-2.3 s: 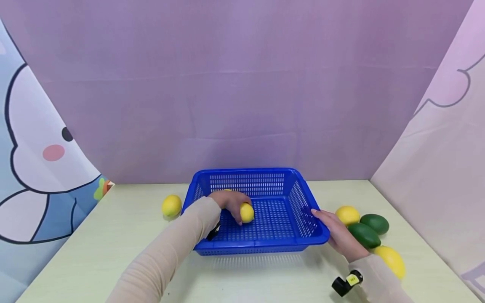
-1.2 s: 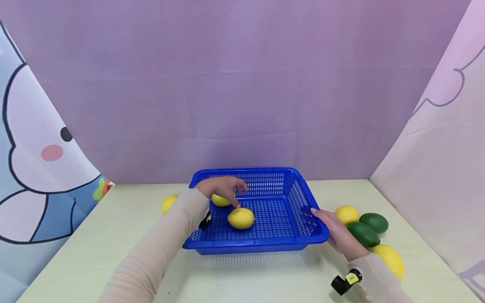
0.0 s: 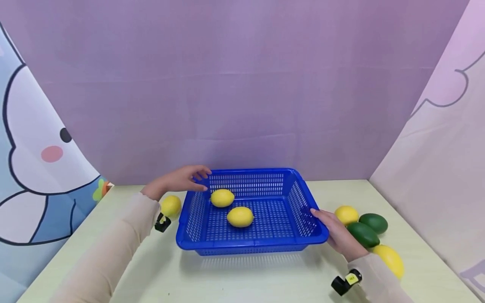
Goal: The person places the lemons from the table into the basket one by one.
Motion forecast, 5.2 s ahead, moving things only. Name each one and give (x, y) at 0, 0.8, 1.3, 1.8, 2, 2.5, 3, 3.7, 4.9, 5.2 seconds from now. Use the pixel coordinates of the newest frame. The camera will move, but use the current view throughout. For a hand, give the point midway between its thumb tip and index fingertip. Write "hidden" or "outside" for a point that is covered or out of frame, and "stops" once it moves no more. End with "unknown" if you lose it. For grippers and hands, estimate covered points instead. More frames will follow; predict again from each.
yellow lemon: (171, 207) (171, 207) (171, 207) (171, 207) (171, 207) (172, 205) (173, 203) (174, 203) (167, 186) (172, 183)
left hand: (208, 182) (179, 180) (176, 188) (175, 194) (175, 196) (176, 201) (176, 204) (176, 204) (171, 185) (175, 182)

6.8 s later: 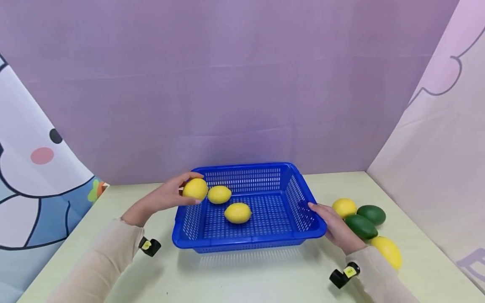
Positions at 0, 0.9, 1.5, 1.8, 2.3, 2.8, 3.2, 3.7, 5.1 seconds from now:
yellow lemon: (195, 190) (211, 201) (213, 203) (214, 206) (217, 213) (215, 216) (213, 221) (212, 223) (207, 224)
left hand: (200, 189) (217, 202) (219, 205) (219, 208) (222, 216) (219, 220) (218, 225) (217, 227) (211, 215)

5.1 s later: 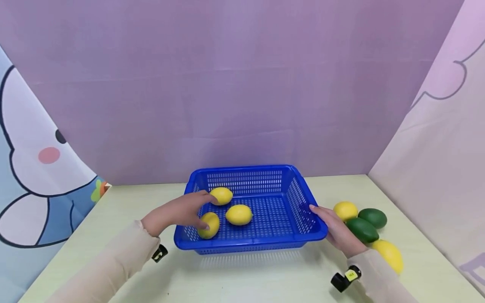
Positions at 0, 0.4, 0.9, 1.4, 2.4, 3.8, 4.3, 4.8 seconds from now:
left hand: (212, 217) (206, 201) (189, 184) (185, 187) (190, 195) stops
right hand: (305, 207) (305, 208) (305, 208) (305, 208) (330, 200) (373, 206) (387, 216) (389, 228)

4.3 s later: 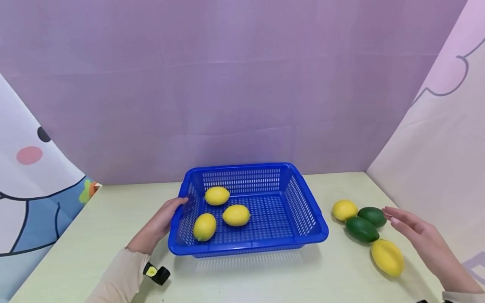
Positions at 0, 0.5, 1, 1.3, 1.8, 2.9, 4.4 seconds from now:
yellow lemon: (387, 258) (387, 258) (387, 258) (387, 258) (387, 258) (396, 255) (348, 194)
right hand: (389, 215) (390, 227) (385, 238) (383, 241) (381, 244) (390, 242) (343, 184)

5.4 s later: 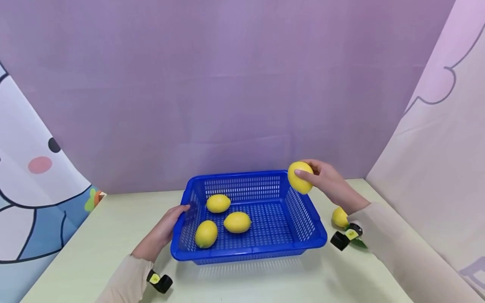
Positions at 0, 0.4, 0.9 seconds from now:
yellow lemon: (301, 178) (283, 174) (265, 177)
right hand: (296, 168) (276, 166) (256, 172)

